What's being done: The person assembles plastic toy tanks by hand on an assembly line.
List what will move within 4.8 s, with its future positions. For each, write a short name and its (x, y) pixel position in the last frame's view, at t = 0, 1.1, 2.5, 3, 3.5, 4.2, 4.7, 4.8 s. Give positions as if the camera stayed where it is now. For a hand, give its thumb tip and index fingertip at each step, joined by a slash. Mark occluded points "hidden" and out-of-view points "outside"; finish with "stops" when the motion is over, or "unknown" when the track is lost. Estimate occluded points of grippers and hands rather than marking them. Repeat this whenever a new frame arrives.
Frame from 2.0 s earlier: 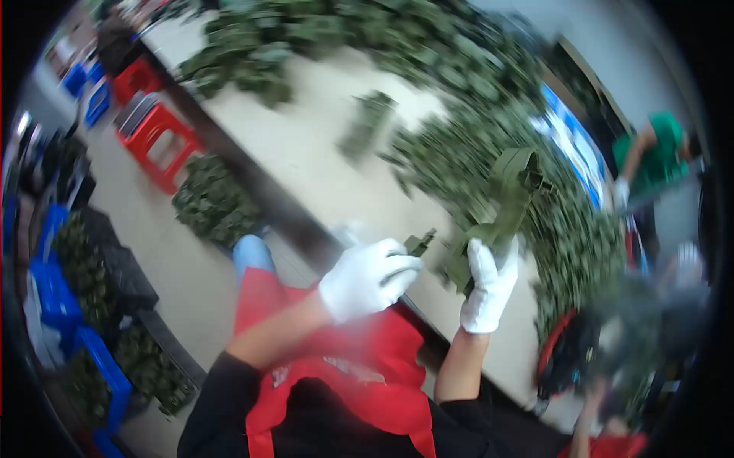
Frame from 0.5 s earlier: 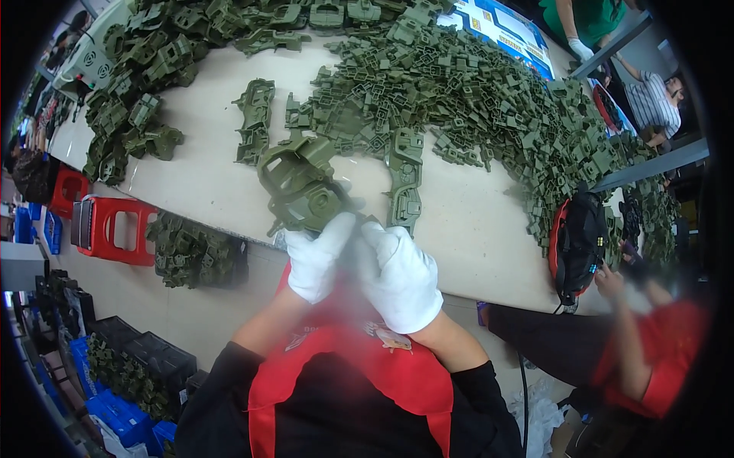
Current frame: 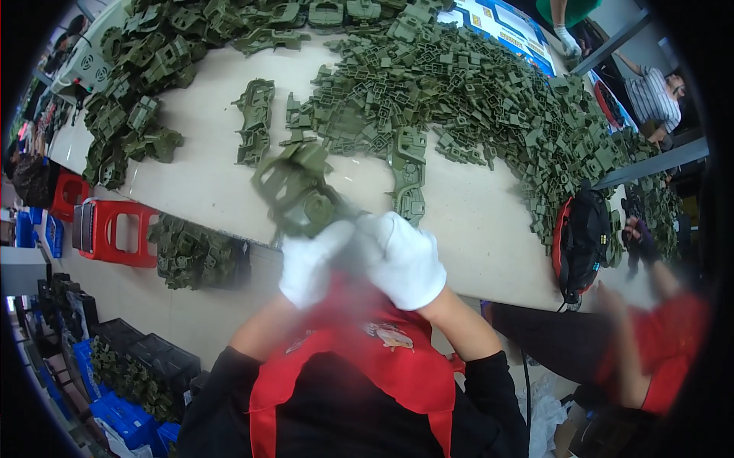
green toy vehicle chassis: (310, 204) (336, 211) (353, 209) (388, 241) (384, 242) (374, 232) (376, 236) (375, 226)
green toy vehicle body shell: (408, 172) (338, 187) (354, 195) (390, 233) (385, 235) (375, 224) (378, 229) (377, 220)
left hand: (340, 223)/(340, 201) (349, 217)/(358, 166) (353, 279)/(357, 252) (385, 277)/(371, 224) (391, 279)/(378, 229) (405, 240)/(390, 219) (406, 236)/(409, 205) (400, 226)/(396, 177)
right hand: (367, 237)/(369, 221) (368, 200)/(367, 169) (387, 227)/(395, 181) (407, 274)/(399, 202) (402, 269)/(405, 223) (415, 209)/(413, 191) (416, 223)/(414, 201) (419, 214)/(419, 194)

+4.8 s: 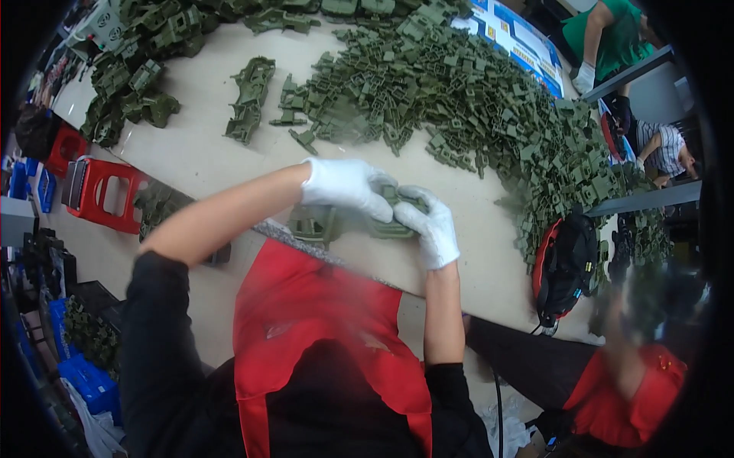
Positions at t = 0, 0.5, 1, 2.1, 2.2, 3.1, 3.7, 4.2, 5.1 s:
green toy vehicle chassis: (353, 218) (361, 201) (367, 209) (367, 234) (365, 230) (525, 121) (590, 136) hidden hidden
green toy vehicle body shell: (356, 211) (355, 193) (361, 198) (373, 228) (371, 224) (527, 117) (589, 129) hidden hidden
green toy vehicle chassis: (250, 100) (250, 100) (250, 100) (250, 100) (250, 100) (250, 100) (250, 100) (298, 72) (371, 186)
left hand: (378, 221)/(384, 171) (339, 203)/(339, 165) (341, 211)/(340, 168) (342, 243)/(355, 194) (347, 240)/(361, 191) (452, 182)/(427, 137) (260, 119)/(229, 92) (303, 67)/(300, 63) (286, 126)/(276, 117)
right hand: (400, 212)/(404, 192) (380, 195)/(389, 171) (336, 204)/(349, 171) (338, 235)/(367, 200) (346, 236)/(366, 208) (521, 107)/(508, 109) (585, 146)/(582, 133) (372, 139)/(384, 124) (390, 213)/(390, 204)

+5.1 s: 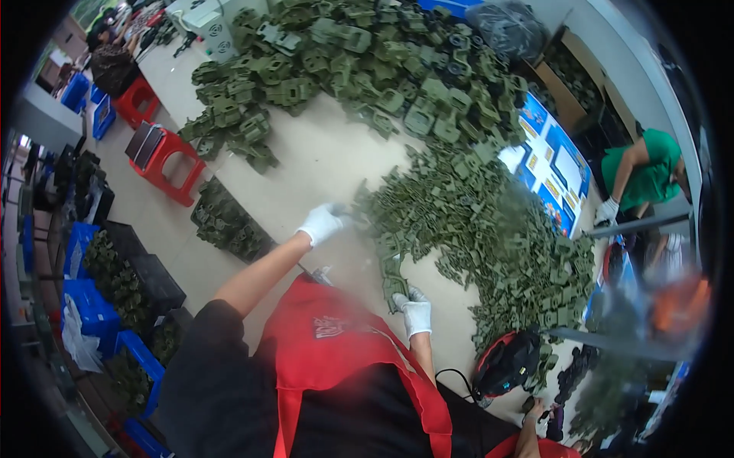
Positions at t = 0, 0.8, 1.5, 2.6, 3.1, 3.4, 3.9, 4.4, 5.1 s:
green toy vehicle chassis: (391, 273) (371, 263) (371, 263) (371, 263) (366, 260) (363, 243) (369, 259) (400, 247) (388, 255)
green toy vehicle body shell: hidden hidden (365, 151) (394, 241) (423, 277) stops
small green plastic fitting: hidden hidden hidden hidden hidden hidden (448, 233) (440, 258) (410, 255)
left hand: (351, 223)/(346, 207) (369, 150)/(377, 137) (361, 146)/(376, 145) (362, 186)/(379, 194) (350, 260)/(343, 249) (365, 240)/(366, 239) (375, 261)/(383, 253) (404, 247)/(409, 218) (398, 266)/(398, 235)
right hand: (396, 294)/(399, 287) (400, 270)/(398, 275) (231, 352)/(240, 328) (433, 242)/(428, 230) (380, 279)/(405, 259) (340, 277)/(346, 274) (441, 243)/(442, 238) (419, 262)/(436, 247) (410, 251)/(417, 254)

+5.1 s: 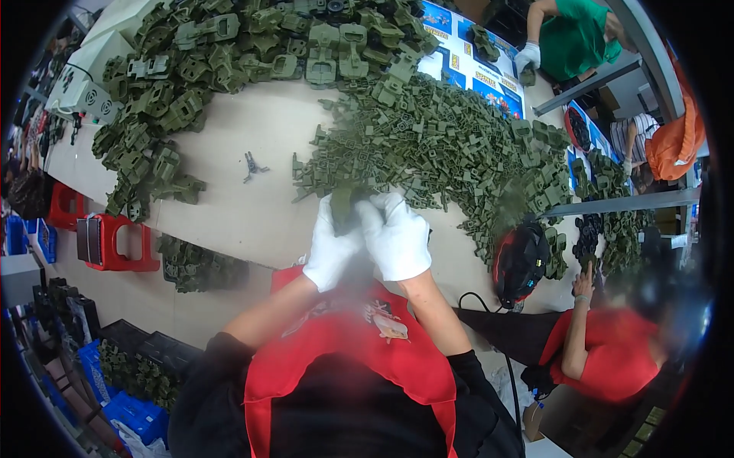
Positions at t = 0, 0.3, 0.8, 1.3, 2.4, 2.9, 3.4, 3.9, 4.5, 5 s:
green toy vehicle chassis: (350, 218) (354, 220) (339, 241) (336, 216) (320, 215) (327, 219) (314, 220) (329, 222) (311, 213) (323, 214)
green toy vehicle body shell: (399, 217) (399, 217) (399, 217) (399, 217) (399, 217) (399, 217) (391, 211) (383, 223) (382, 199) (391, 196)
small green plastic fitting: hidden hidden (416, 197) (406, 224) (350, 244) (350, 248) hidden hidden hidden hidden
left hand: (366, 223)/(350, 192) (364, 228)/(353, 196) (342, 223)/(353, 210) (340, 210)/(346, 202) (338, 232)/(335, 219) (343, 242)/(325, 205) (318, 217)/(321, 201) (328, 212)/(338, 200) (285, 195)/(319, 196) (289, 209)/(331, 199)
right hand: (369, 202)/(380, 201) (373, 204)/(380, 205) (422, 199)/(431, 190) (400, 234)/(399, 217) (351, 250)/(368, 255) (351, 250)/(361, 254) (394, 235)/(414, 222) (382, 215)/(396, 200) (392, 227)/(387, 215) (394, 195)/(405, 179)

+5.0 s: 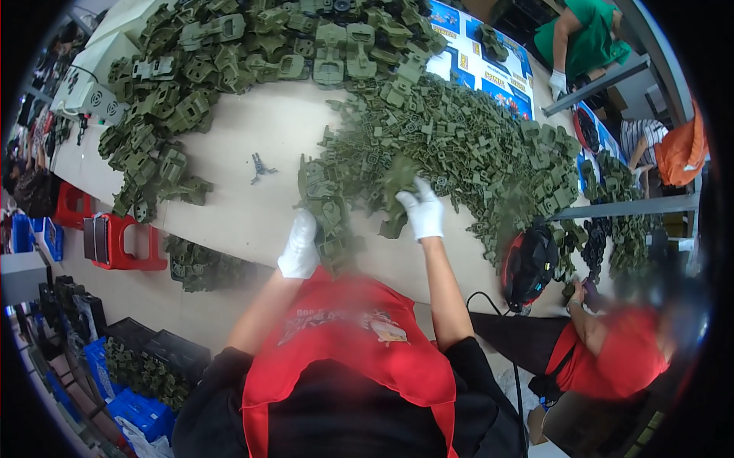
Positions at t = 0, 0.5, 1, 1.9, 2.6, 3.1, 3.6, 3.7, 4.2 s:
green toy vehicle chassis: (328, 218) (332, 228) (337, 231) (339, 215) (370, 249) (376, 274) (368, 256) (366, 256) (355, 264)
green toy vehicle body shell: (398, 197) (348, 216) (345, 220) (352, 211) (376, 243) (369, 265) (357, 251) (356, 250) (341, 260)
left hand: (294, 213)/(337, 202) (305, 240)/(342, 177) (319, 235)/(335, 178) (353, 214)/(366, 184) (358, 264)/(361, 223) (378, 291)/(375, 243) (342, 268)/(338, 226) (344, 265)/(336, 222) (341, 272)/(334, 230)
right hand: (401, 196)/(411, 180) (369, 225)/(373, 184) (372, 224)/(369, 204) (358, 195)/(353, 172) (398, 267)/(395, 225) (385, 284)/(385, 250) (426, 249)/(427, 230) (419, 249)/(424, 230) (356, 262)/(355, 233)

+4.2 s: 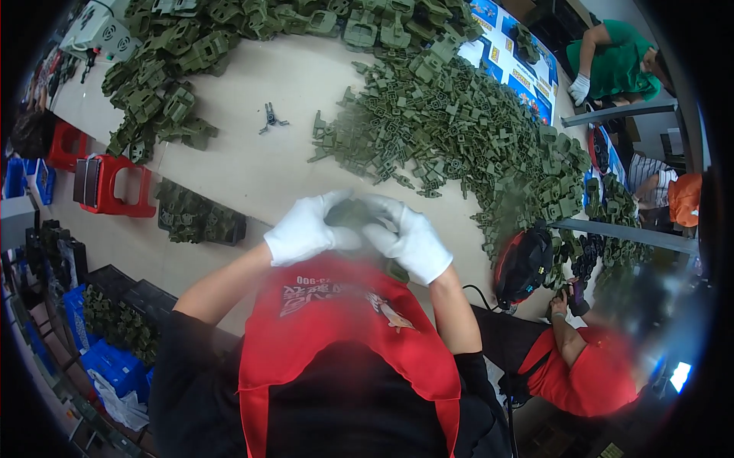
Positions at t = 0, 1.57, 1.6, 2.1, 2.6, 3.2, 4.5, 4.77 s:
green toy vehicle chassis: (365, 232) (559, 147) (559, 147) hidden hidden hidden hidden hidden
green toy vehicle body shell: (361, 223) (560, 142) (560, 142) hidden hidden hidden hidden hidden
bunch of green toy vehicle shells: (158, 114) (158, 114) (158, 114) (158, 114) (166, 116) (203, 113) (229, 89) (229, 89)
green toy vehicle chassis: hidden hidden hidden hidden hidden hidden (314, 101) (369, 152)
left hand: (349, 238)/(347, 193) (349, 177)/(339, 162) (357, 178)/(347, 162) (173, 151)/(149, 170) (121, 133)/(120, 165) (163, 114)/(162, 132) (321, 125)/(294, 95) (362, 190)/(346, 135)
right hand: (367, 230)/(370, 199) (529, 117)/(532, 120) (508, 98)/(513, 99) (336, 99)/(336, 91) (403, 180)/(402, 175) (347, 171)/(345, 161) (361, 150)/(374, 115) (386, 186)/(392, 151)

